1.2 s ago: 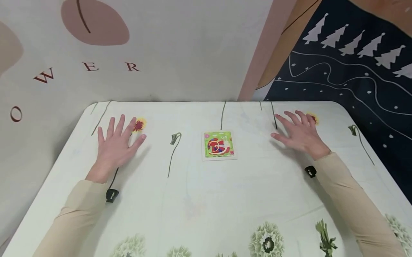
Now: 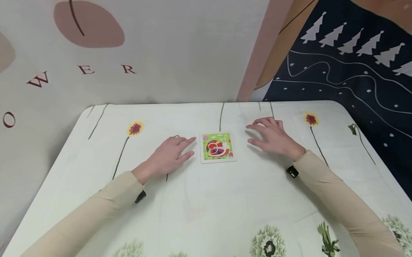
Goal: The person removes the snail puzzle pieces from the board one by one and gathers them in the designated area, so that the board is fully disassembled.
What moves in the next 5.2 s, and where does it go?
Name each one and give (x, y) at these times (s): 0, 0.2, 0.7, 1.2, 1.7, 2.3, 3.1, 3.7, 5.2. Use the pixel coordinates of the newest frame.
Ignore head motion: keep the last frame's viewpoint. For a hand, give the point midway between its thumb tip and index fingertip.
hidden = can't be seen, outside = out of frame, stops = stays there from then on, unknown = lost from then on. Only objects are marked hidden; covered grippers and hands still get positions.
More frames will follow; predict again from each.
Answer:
left hand: (188, 147) (195, 148) (205, 154) stops
right hand: (243, 134) (240, 135) (232, 137) (224, 137) (215, 138) (206, 137) (204, 137) (204, 137) (206, 133)

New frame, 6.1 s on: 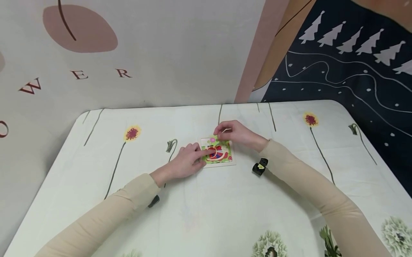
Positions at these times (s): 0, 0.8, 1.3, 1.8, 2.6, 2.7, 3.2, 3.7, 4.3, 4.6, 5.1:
green puzzle piece with pink flower: (214, 141) (226, 137) (237, 135) (246, 133) (250, 127) stops
right hand: (210, 135) (224, 132) (235, 130) (243, 127) (247, 122) (247, 122) (245, 124) (246, 124) (245, 124) (245, 123) (236, 127)

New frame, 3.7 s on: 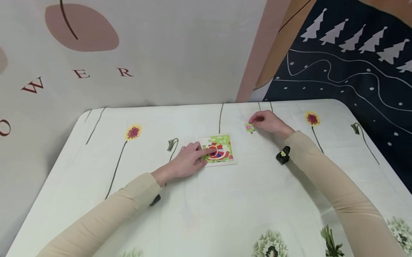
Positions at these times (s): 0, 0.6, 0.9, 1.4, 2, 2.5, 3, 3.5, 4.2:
right hand: (247, 123) (246, 123) (246, 122) (237, 126) (227, 132) (220, 136) (213, 137) (207, 140) (207, 139)

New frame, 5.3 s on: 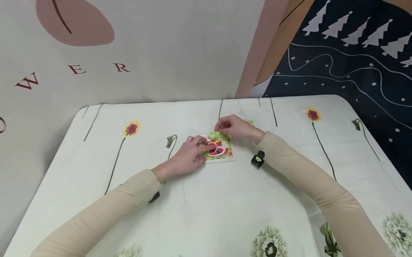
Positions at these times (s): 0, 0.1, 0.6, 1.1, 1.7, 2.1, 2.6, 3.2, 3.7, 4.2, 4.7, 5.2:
green puzzle piece with red tab: (214, 136) (214, 136) (215, 135) (215, 136) (220, 135) (227, 135) (235, 132) (246, 131) (254, 127) (258, 124) stops
right hand: (212, 132) (212, 132) (212, 130) (212, 130) (218, 130) (225, 129) (233, 128) (244, 125) (252, 122) (257, 120) stops

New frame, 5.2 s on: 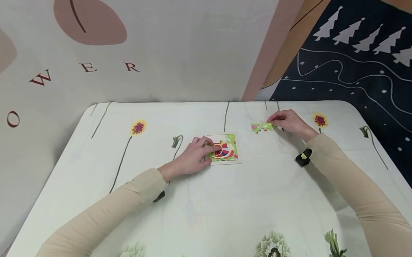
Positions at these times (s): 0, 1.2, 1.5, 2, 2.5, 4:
left hand: (210, 154) (210, 154) (210, 154) (218, 149) stops
right hand: (264, 122) (265, 118) (261, 121) (257, 124) (247, 129) (224, 139)

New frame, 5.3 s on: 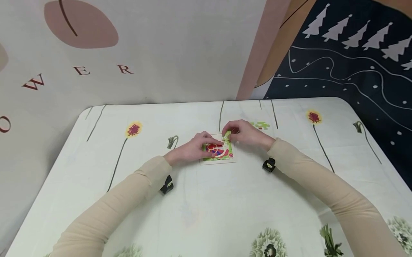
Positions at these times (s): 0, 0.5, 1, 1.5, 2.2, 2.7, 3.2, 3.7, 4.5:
green and white corner puzzle piece: (227, 136) (230, 133) (235, 132) (244, 129) (254, 126) (263, 124) (271, 125) (274, 126) (274, 125)
right hand: (221, 136) (224, 130) (231, 129) (239, 126) (249, 121) (259, 120) (267, 120) stops

